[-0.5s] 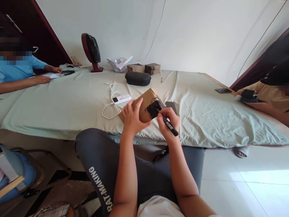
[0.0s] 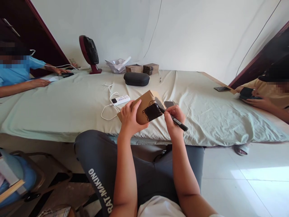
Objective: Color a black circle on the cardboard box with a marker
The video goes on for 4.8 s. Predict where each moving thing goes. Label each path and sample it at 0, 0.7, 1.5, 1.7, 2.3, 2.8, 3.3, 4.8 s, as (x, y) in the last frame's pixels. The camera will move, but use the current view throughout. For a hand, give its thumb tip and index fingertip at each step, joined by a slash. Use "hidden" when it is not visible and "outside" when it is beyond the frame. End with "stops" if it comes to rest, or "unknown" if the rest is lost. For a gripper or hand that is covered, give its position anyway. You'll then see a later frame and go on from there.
cardboard box with black circle: (144, 108) (144, 108) (142, 104) (141, 104) (138, 103) (138, 100) stops
black marker: (175, 120) (178, 117) (159, 124) (159, 124) (169, 113) (157, 106) (159, 121) (170, 118)
black marker cap: hidden hidden (157, 107) (157, 107) (157, 107) (155, 104) (144, 112) (163, 110)
left hand: (147, 122)/(141, 100) (143, 122)/(137, 100) (141, 117)/(127, 98) (139, 117)/(125, 98) (136, 114)/(125, 101) (128, 113)/(121, 102) (139, 109)/(139, 109) (147, 109)/(145, 107)
right hand: (166, 112)/(167, 115) (169, 112)/(171, 115) (152, 118)/(152, 121) (152, 118)/(152, 120) (165, 109)/(163, 108) (156, 108)/(155, 105) (150, 120)/(149, 116) (165, 113)/(165, 115)

